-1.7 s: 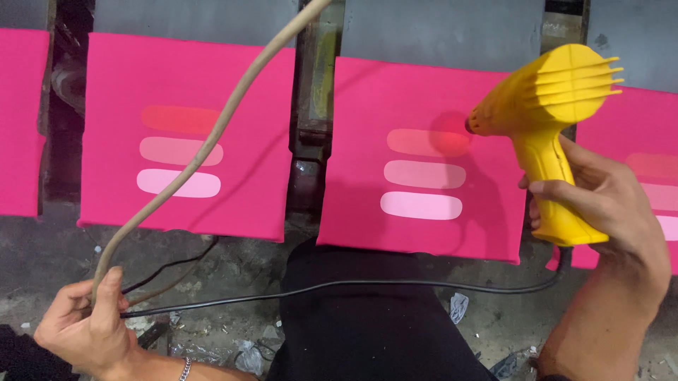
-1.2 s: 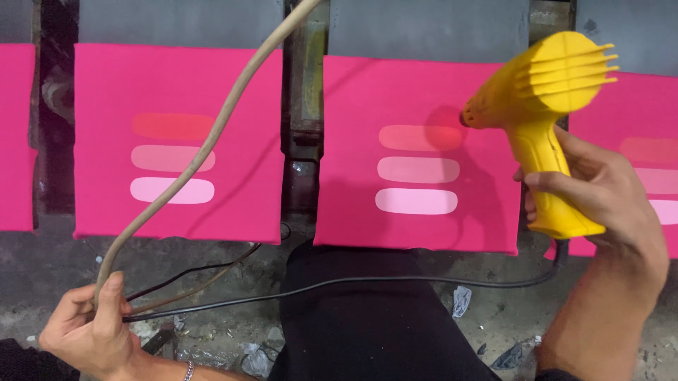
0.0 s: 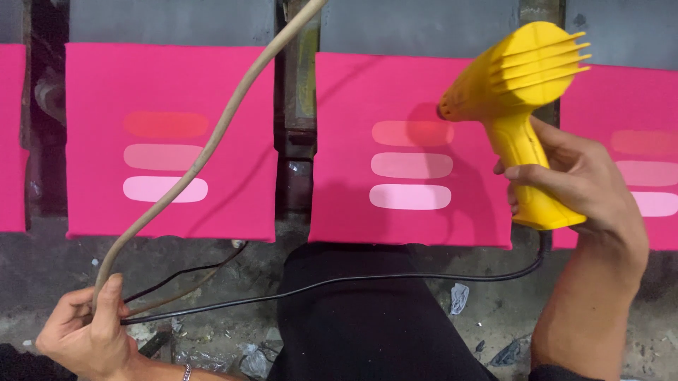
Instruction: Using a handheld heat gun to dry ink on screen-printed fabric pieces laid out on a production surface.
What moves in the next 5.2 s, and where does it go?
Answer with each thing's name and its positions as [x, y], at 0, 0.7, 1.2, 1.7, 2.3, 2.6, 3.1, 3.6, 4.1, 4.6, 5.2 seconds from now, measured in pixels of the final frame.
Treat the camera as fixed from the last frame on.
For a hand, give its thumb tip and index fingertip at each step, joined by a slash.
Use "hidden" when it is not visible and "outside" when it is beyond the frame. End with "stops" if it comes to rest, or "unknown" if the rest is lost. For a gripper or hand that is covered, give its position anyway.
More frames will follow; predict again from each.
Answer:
yellow heat gun: [509, 101] [453, 136] [469, 108] [486, 129] [462, 213] [464, 220] [441, 236] [424, 233] [446, 220] [456, 227] [458, 221]
beige and black power cable: [193, 173] [189, 188] [190, 188] [201, 196] [177, 185] [156, 166] [149, 146] [151, 146] [151, 140] [151, 142] [170, 138]
left hand: [115, 274]/[108, 292] [122, 289]/[113, 304] [123, 290]/[114, 307] [134, 303]/[128, 324] [104, 285]/[98, 303] [75, 253]/[66, 268] [62, 227]/[50, 243] [60, 223]/[51, 238] [68, 213]/[58, 225] [68, 217]/[56, 230] [86, 216]/[73, 230]
right hand: [508, 173]/[503, 131] [467, 207]/[451, 157] [470, 177]/[459, 130] [499, 195]/[483, 143] [469, 282]/[456, 244] [458, 287]/[457, 237] [427, 303]/[427, 266] [411, 303]/[415, 254] [423, 289]/[431, 246] [437, 294]/[440, 265] [440, 288]/[446, 238]

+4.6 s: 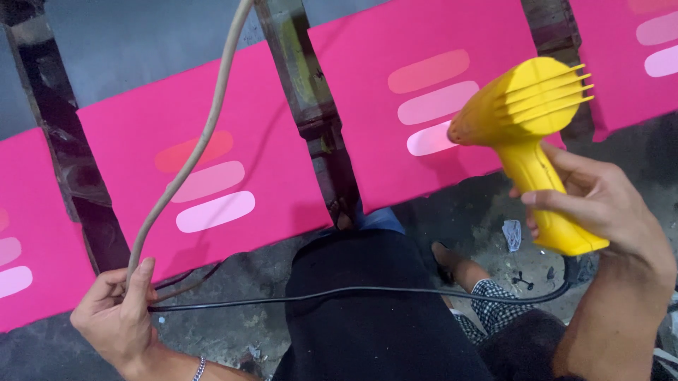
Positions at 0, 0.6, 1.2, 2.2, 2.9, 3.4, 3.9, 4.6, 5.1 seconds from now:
yellow heat gun: [519, 129] [520, 122] [562, 106] [505, 154] [594, 108] [529, 93] [495, 149] [539, 124] [341, 124]
beige and black power cable: [191, 165] [208, 154] [221, 150] [218, 159] [226, 152] [225, 162] [228, 166] [215, 188] [167, 219]
left hand: [147, 258]/[141, 273] [163, 249]/[157, 266] [175, 245]/[170, 259] [179, 251]/[173, 266] [185, 248]/[180, 263] [185, 259]/[180, 274] [190, 263]/[186, 277] [177, 278]/[172, 289] [93, 340]/[95, 354]
right hand: [525, 200]/[514, 174] [527, 192]/[511, 145] [562, 178]/[551, 131] [522, 224]/[505, 165] [589, 176]/[579, 133] [540, 170]/[517, 118] [523, 216]/[492, 156] [557, 195]/[530, 158] [383, 198]/[364, 163]

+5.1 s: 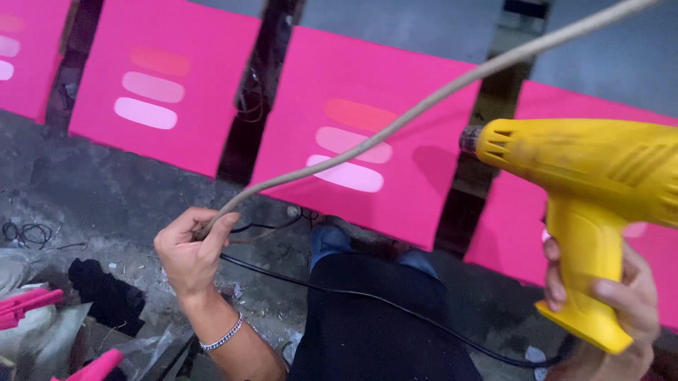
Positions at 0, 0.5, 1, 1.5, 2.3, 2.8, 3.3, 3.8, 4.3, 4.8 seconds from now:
yellow heat gun: [585, 196] [378, 93] [354, 91] [343, 92] [325, 73] [329, 81] [345, 81] [374, 82] [389, 101] [380, 106]
beige and black power cable: [339, 160] [239, 123] [191, 83] [219, 97] [216, 73] [214, 63] [219, 82] [223, 84] [228, 87] [242, 103]
left hand: [233, 212]/[226, 224] [91, 173]/[84, 181] [73, 138]/[65, 149] [85, 134]/[77, 144] unknown
right hand: [592, 284]/[566, 237] [365, 157]/[375, 126] [333, 149]/[350, 117] [325, 147]/[345, 112] [301, 128]/[331, 88] [304, 137]/[338, 100] [323, 135]/[345, 102] [354, 140]/[367, 117] [377, 155]/[392, 121] [373, 163]/[384, 123]

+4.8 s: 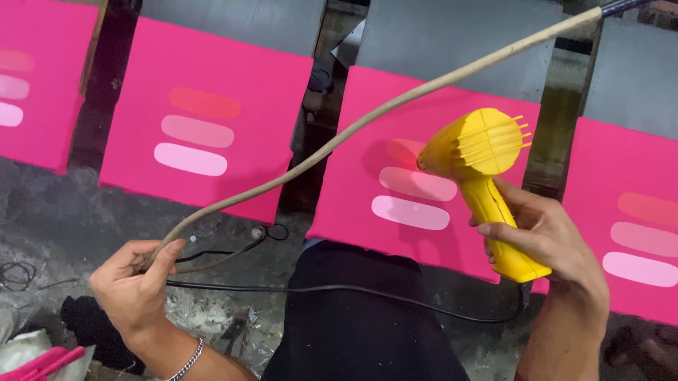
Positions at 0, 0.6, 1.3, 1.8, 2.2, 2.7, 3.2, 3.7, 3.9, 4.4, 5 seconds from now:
yellow heat gun: [477, 169] [529, 173] [517, 144] [512, 170] [523, 178] [527, 149] [445, 133] [481, 169] [520, 182] [444, 232] [457, 239]
beige and black power cable: [312, 160] [322, 174] [334, 189] [334, 189] [325, 186] [315, 185] [311, 192] [293, 192] [290, 188] [280, 200] [276, 198]
left hand: [179, 239]/[170, 250] [202, 267]/[190, 278] [215, 291]/[204, 301] [218, 287]/[209, 297] [207, 275]/[199, 286] [196, 272]/[188, 282] [176, 289]/[162, 298] [166, 269]/[156, 280] [167, 259]/[155, 269] stops
right hand: [481, 229]/[476, 182] [531, 232]/[519, 188] [525, 204]/[512, 163] [526, 233]/[509, 180] [533, 236]/[520, 188] [531, 209]/[519, 167] [458, 193]/[444, 156] [488, 227]/[480, 187] [517, 243]/[509, 205] [450, 298]/[444, 248] [459, 301]/[455, 245]

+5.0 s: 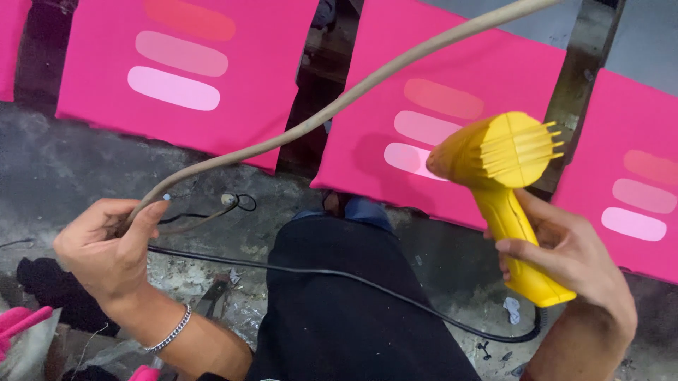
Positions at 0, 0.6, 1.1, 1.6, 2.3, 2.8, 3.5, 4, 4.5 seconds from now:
yellow heat gun: [495, 180] [471, 158] [498, 177] [459, 184] [455, 189] [511, 182] [527, 187] [543, 208] [541, 207]
beige and black power cable: [288, 135] [284, 139] [284, 137] [279, 136] [272, 133] [274, 130] [271, 117] [276, 106] [269, 100]
left hand: [163, 196]/[149, 206] [160, 198]/[146, 209] [165, 195]/[151, 203] [164, 193]/[150, 205] [162, 192]/[146, 200] [159, 191]/[146, 196] [165, 181]/[150, 192] [165, 174]/[151, 183] [164, 172]/[148, 181]
right hand: [495, 242]/[488, 188] [474, 226]/[465, 173] [497, 242]/[490, 196] [467, 251]/[453, 202] [463, 255]/[449, 205] [506, 251]/[504, 191] [517, 254]/[519, 192] [533, 273]/[530, 215] [532, 275]/[535, 214]

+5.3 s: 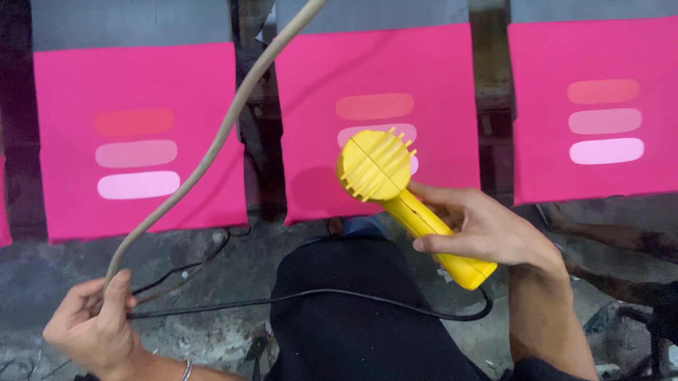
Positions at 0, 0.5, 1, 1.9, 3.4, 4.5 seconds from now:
yellow heat gun: [394, 190] [467, 86] [301, 70] [38, 123] outside [89, 113]
beige and black power cable: [203, 166] [163, 69] outside outside outside outside
right hand: [414, 247]/[391, 194] [463, 156]/[448, 122] [303, 140]/[291, 103] [54, 184]/[67, 163] [14, 160]/[33, 142] [94, 175]/[110, 144]

